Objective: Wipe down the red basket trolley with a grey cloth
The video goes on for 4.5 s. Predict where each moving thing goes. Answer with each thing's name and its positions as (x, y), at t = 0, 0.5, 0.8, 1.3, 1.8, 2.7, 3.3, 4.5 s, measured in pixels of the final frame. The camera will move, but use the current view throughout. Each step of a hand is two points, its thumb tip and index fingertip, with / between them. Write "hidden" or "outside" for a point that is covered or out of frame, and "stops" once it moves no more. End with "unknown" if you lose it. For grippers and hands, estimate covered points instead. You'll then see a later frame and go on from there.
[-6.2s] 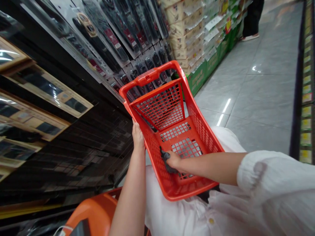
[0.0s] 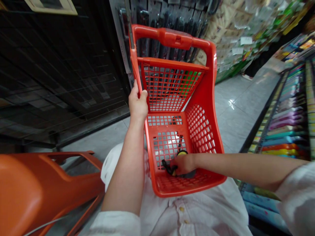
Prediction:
grey and yellow cloth: (178, 165) (176, 175) (182, 178) (186, 177) (195, 121) (216, 40) (214, 94) (188, 98)
left hand: (149, 89)/(143, 76) (148, 89)/(142, 74) (148, 88)/(144, 74) (148, 90)/(147, 77) (146, 89)/(143, 75) (142, 87)/(138, 76) (145, 88)/(142, 74) (144, 90)/(141, 76)
right hand: (177, 177)/(173, 175) (185, 191)/(174, 189) (197, 191)/(188, 197) (203, 191)/(195, 200) (209, 132)/(210, 135) (211, 55)/(207, 52) (206, 107)/(205, 104) (193, 106)/(192, 109)

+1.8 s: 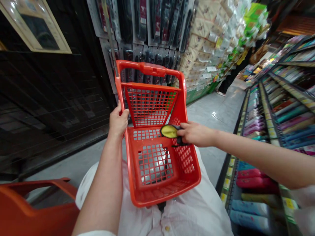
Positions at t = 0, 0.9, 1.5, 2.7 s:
grey and yellow cloth: (173, 134) (184, 73) (187, 111) (168, 114)
right hand: (185, 143)/(187, 145) (182, 83)/(179, 80) (182, 122)/(182, 119) (172, 121)/(173, 123)

